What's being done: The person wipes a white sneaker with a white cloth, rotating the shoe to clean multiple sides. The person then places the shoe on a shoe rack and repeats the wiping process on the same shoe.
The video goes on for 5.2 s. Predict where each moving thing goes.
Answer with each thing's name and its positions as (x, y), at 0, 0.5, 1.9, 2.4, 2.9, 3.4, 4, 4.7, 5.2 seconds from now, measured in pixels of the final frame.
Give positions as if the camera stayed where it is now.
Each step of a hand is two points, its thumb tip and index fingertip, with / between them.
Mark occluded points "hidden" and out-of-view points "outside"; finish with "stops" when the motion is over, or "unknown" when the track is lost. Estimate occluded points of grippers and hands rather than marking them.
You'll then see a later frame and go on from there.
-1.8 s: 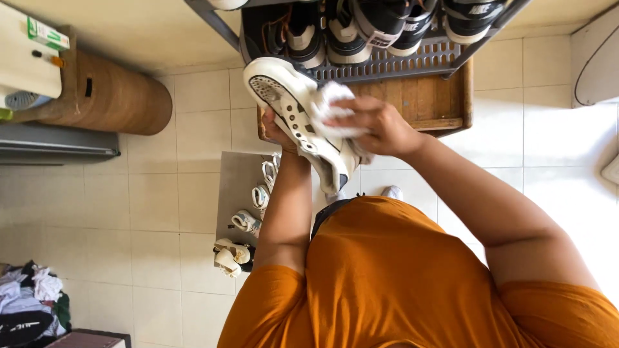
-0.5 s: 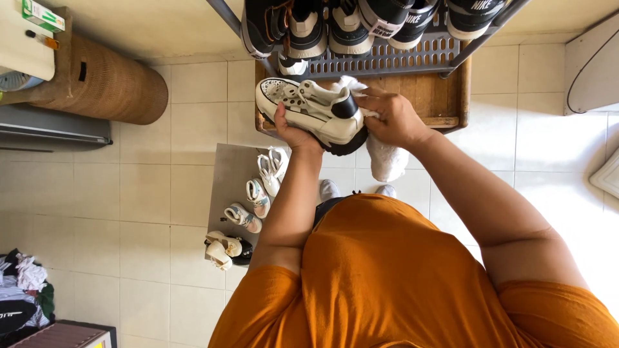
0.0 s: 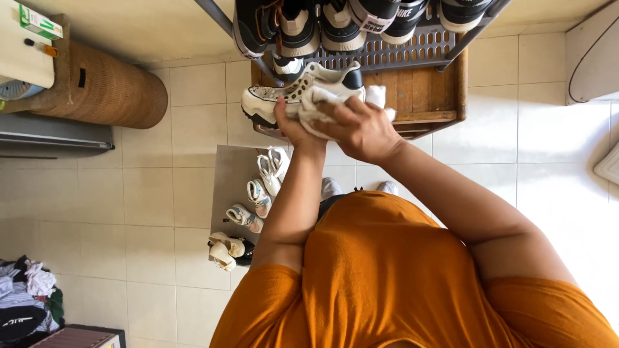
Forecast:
white sneaker with black sole: (300, 102) (295, 108) (310, 105) (322, 120) (314, 118) (321, 113) (324, 119) (332, 121) (339, 122)
white cloth: (324, 108) (327, 113) (340, 113) (349, 120) (334, 129) (341, 119) (337, 122) (382, 108) (381, 99)
left hand: (281, 95)/(296, 88) (277, 99)/(287, 95) (309, 104)/(319, 102) (310, 113)/(319, 107) (294, 133)/(304, 124) (294, 142)/(305, 129) (327, 136)/(342, 116) (332, 145)/(333, 106) (342, 144)/(332, 104)
right hand: (333, 126)/(319, 123) (345, 125)/(323, 118) (349, 118)/(351, 126) (347, 118)/(332, 112) (340, 139)/(326, 139) (347, 135)/(333, 128) (347, 134)/(332, 134) (393, 101)/(378, 80) (385, 99)/(377, 89)

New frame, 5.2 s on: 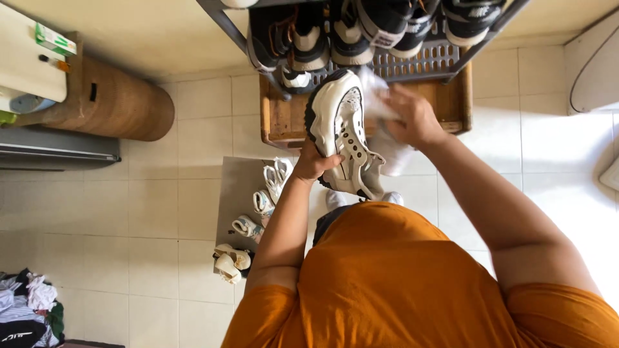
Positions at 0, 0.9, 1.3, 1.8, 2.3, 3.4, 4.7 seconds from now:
white sneaker with black sole: (340, 133) (343, 132) (333, 118) (317, 110) (313, 113) (315, 109) (305, 113)
white cloth: (381, 111) (344, 84) (338, 76) (343, 134) (337, 77) (339, 97) (338, 121)
left hand: (343, 154)/(334, 115) (321, 128)/(329, 103) (318, 114)/(307, 94) (284, 104)/(272, 100) (285, 121)/(307, 100) (312, 109)/(305, 99) (266, 104)/(297, 86)
right hand: (385, 110)/(377, 101) (361, 81)/(336, 56) (355, 100)/(324, 80) (352, 150)/(330, 150) (356, 92)/(333, 64) (343, 128)/(323, 104) (356, 137)/(332, 136)

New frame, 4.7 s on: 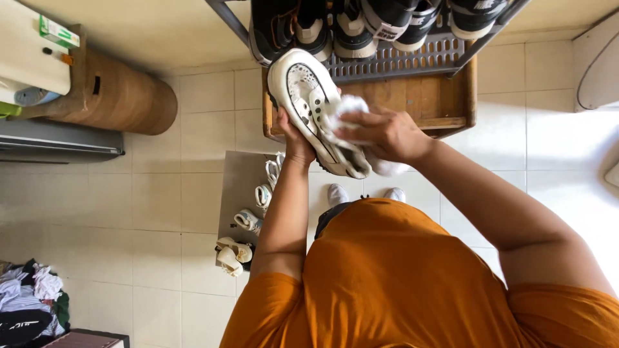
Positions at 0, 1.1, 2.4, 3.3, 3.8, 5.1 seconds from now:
white sneaker with black sole: (312, 112) (343, 141) (303, 123) (291, 112) (314, 102) (315, 96)
white cloth: (346, 120) (322, 87) (313, 89) (363, 99) (358, 91) (359, 117)
left hand: (275, 103)/(304, 85) (322, 108)/(323, 104) (279, 110)/(292, 86) (253, 97)/(266, 70) (283, 101)/(289, 76) (283, 90)/(261, 79)
right hand: (364, 136)/(340, 134) (338, 93)/(315, 97) (337, 111)/(310, 104) (380, 111)/(354, 95) (371, 101)/(356, 88) (367, 131)/(348, 136)

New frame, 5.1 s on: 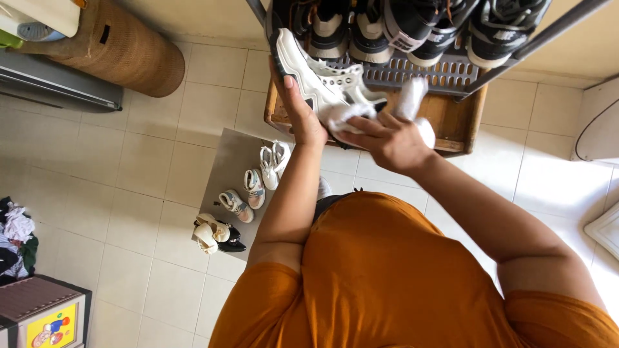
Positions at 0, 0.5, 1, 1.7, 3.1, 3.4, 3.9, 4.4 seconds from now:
white sneaker with black sole: (321, 85) (313, 87) (308, 88) (321, 93) (339, 118) (319, 95) (300, 97) (311, 112)
white cloth: (360, 114) (349, 111) (332, 109) (321, 80) (363, 74) (343, 88) (405, 136) (355, 137)
left hand: (289, 71)/(270, 56) (279, 77)/(263, 61) (260, 82)/(265, 63) (292, 92)/(304, 73) (305, 113)/(307, 118) (294, 91)/(299, 73) (256, 92)/(260, 78) (284, 91)/(313, 90)
right hand: (365, 130)/(346, 131) (362, 130)/(330, 127) (347, 127)/(320, 124) (334, 117)/(311, 83) (375, 78)/(350, 44) (335, 121)/(327, 87) (404, 137)/(388, 123) (350, 133)/(332, 121)

